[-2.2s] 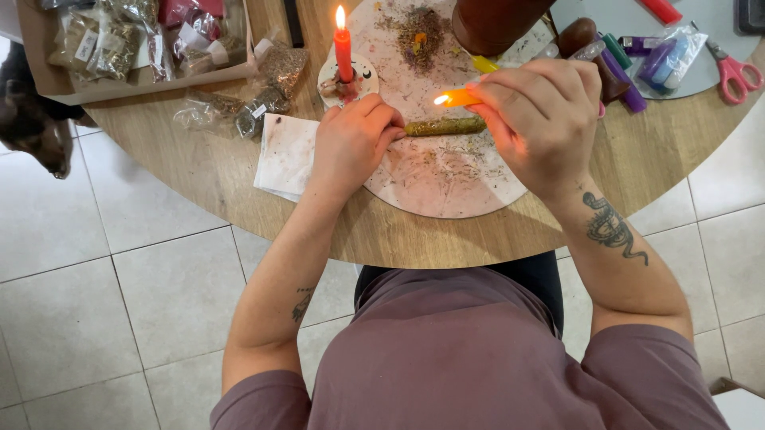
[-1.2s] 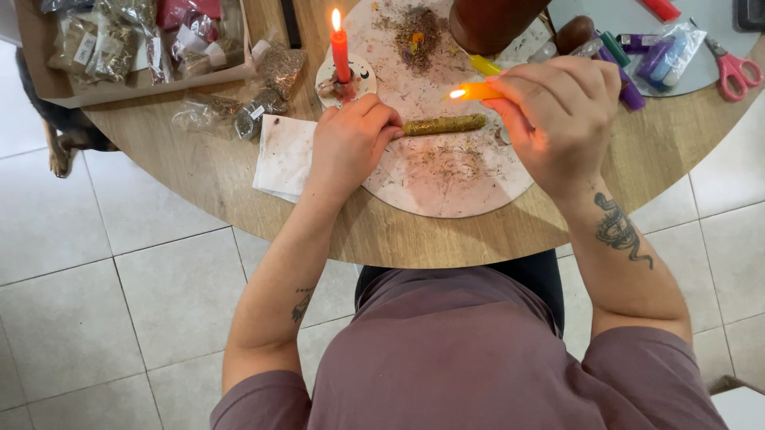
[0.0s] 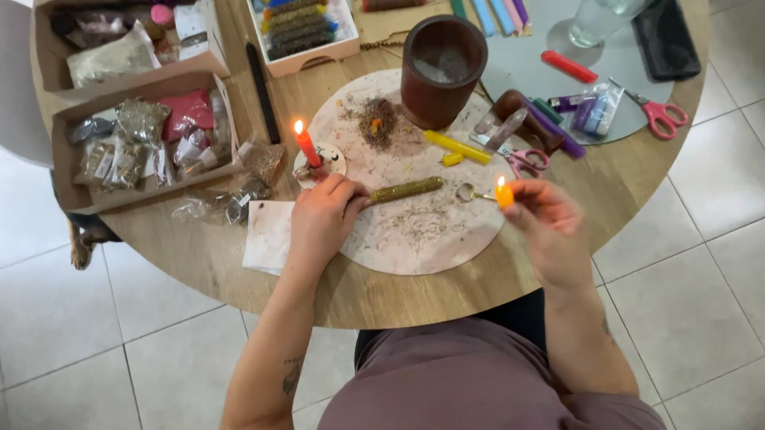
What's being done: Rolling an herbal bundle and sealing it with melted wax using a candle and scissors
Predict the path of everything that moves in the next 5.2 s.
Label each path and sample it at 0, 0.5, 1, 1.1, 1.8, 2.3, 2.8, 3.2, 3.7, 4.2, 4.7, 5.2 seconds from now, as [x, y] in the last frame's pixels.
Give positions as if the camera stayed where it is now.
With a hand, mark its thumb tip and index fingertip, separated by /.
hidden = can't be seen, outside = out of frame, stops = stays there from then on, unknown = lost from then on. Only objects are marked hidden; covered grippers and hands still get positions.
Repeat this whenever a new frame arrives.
short yellow candle: [504, 196] [491, 176] hidden hidden hidden hidden hidden [490, 177] stops
right hand: [500, 207]/[507, 189] [489, 188]/[499, 170] [459, 187]/[464, 181] [450, 189]/[454, 181] [415, 200]/[441, 175] [419, 196]/[447, 172] [424, 191]/[454, 169] [434, 182]/[462, 160] [465, 182]/[464, 170] [460, 200]/[458, 183] [443, 263]/[435, 213] [448, 202]/[452, 185]

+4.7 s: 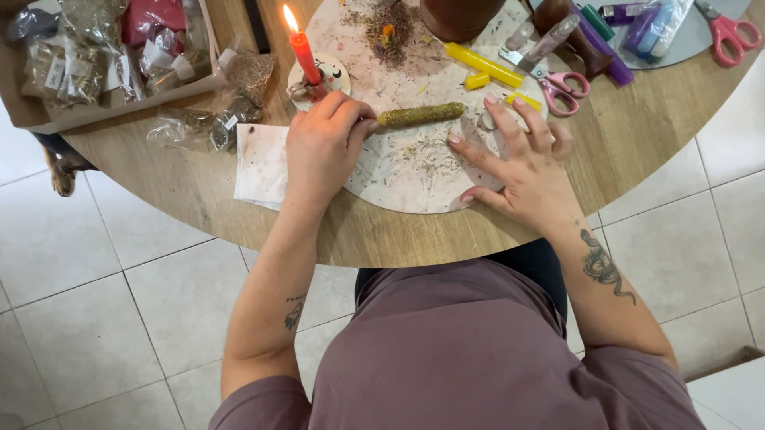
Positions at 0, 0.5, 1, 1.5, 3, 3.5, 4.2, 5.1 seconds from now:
herb-coated candle roll: [420, 115] [422, 119] [441, 148] [439, 142] [443, 154] [445, 157] [441, 152] [437, 143]
left hand: [377, 119]/[366, 119] [375, 123]/[370, 122] [394, 147]/[390, 142] [391, 144]/[386, 140] [410, 201]/[426, 140] [416, 211]/[430, 142] [385, 156]/[390, 115] [387, 159]/[404, 136]
right hand: [459, 201]/[454, 143] [470, 131]/[476, 110] [487, 169]/[489, 149] [483, 160]/[490, 134] [473, 182]/[481, 147] [471, 189]/[480, 152] [488, 149]/[480, 138] [471, 156]/[476, 127]

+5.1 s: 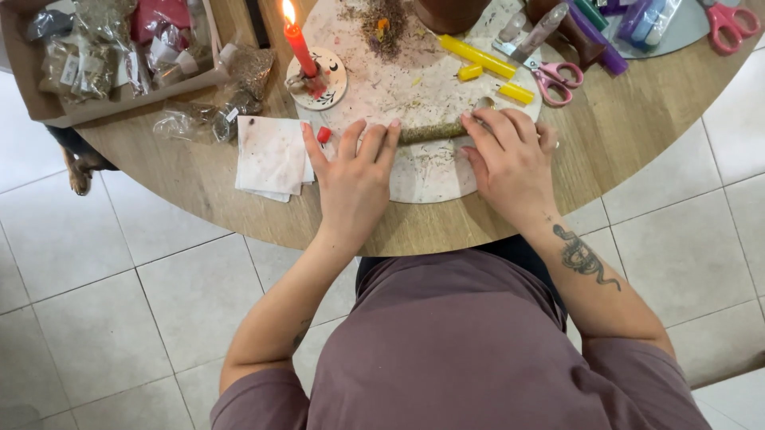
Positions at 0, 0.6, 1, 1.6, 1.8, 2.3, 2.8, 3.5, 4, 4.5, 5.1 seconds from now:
herb-coated candle roll: [427, 134] [428, 143] [428, 131] [432, 140] [431, 155] [430, 159] [428, 157] [432, 145] [432, 144] [426, 132] [426, 132]
left hand: [379, 149]/[395, 127] [378, 167]/[399, 141] [374, 145]/[394, 117] [380, 144]/[394, 136] [384, 154]/[397, 148] [383, 173]/[401, 153] [383, 171]/[401, 147] [369, 170]/[368, 142] [390, 149]/[383, 146] [387, 136]/[374, 135] [391, 141]/[379, 137]
right hand: [460, 146]/[465, 118] [457, 169]/[467, 134] [451, 154]/[464, 112] [473, 134]/[469, 123] [471, 152]/[471, 141] [457, 175]/[466, 145] [455, 174]/[463, 142] [483, 165]/[497, 136] [471, 148]/[475, 132] [467, 126]/[471, 114] [459, 129]/[465, 107]

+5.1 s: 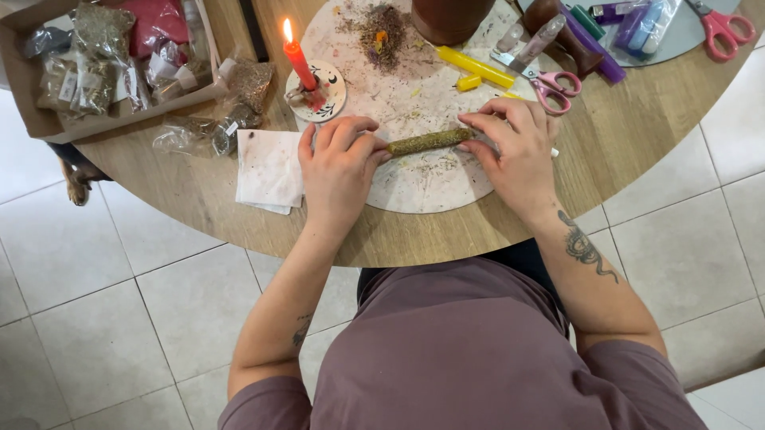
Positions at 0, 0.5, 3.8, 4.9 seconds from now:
small metal spoon with white handle: [553, 152] [553, 152] [481, 0] [488, 124]
right hand: [460, 139]/[465, 117] [463, 138]/[467, 117] [542, 9]/[526, 5] [498, 122]/[487, 112]

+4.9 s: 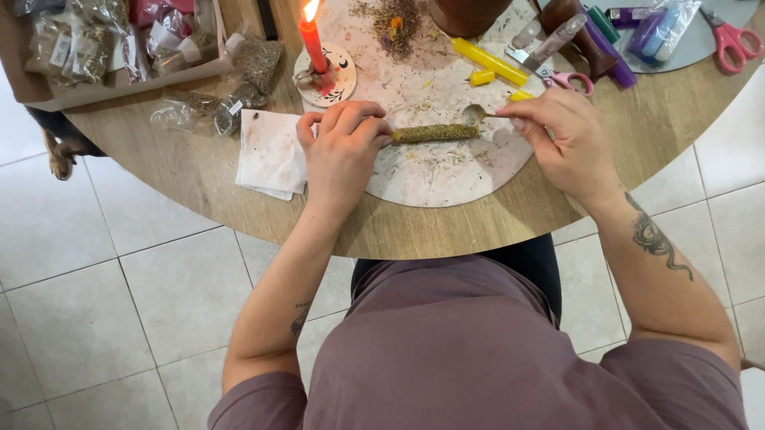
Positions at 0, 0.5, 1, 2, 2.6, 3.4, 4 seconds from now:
small metal spoon with white handle: [504, 116] [491, 115] [478, 116] [452, 119] [507, 112] [523, 92] hidden
right hand: [513, 115]/[502, 105] [500, 114]/[488, 106] [489, 119]/[475, 111] [468, 120]/[450, 108] [511, 115]/[503, 86] [547, 96]/[539, 84] outside

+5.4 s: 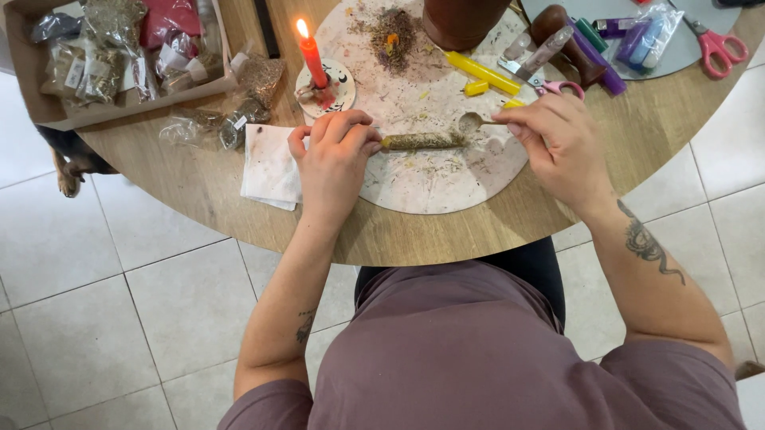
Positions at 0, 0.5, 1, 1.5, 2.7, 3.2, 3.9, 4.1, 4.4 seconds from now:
short yellow candle: [514, 105] [514, 105] [514, 105] [514, 105] [503, 78] [357, 32] [308, 29] [313, 33] [384, 37]
small metal spoon with white handle: [500, 122] [494, 122] [504, 82] [568, 38] outside stops
right hand: [511, 121]/[496, 117] [504, 121]/[492, 110] [517, 77]/[504, 67] [525, 24]/[547, 31] [519, 69]/[507, 62] [368, 40]/[370, 16] [328, 41]/[333, 20] [331, 48]/[339, 17] [401, 57]/[407, 29]

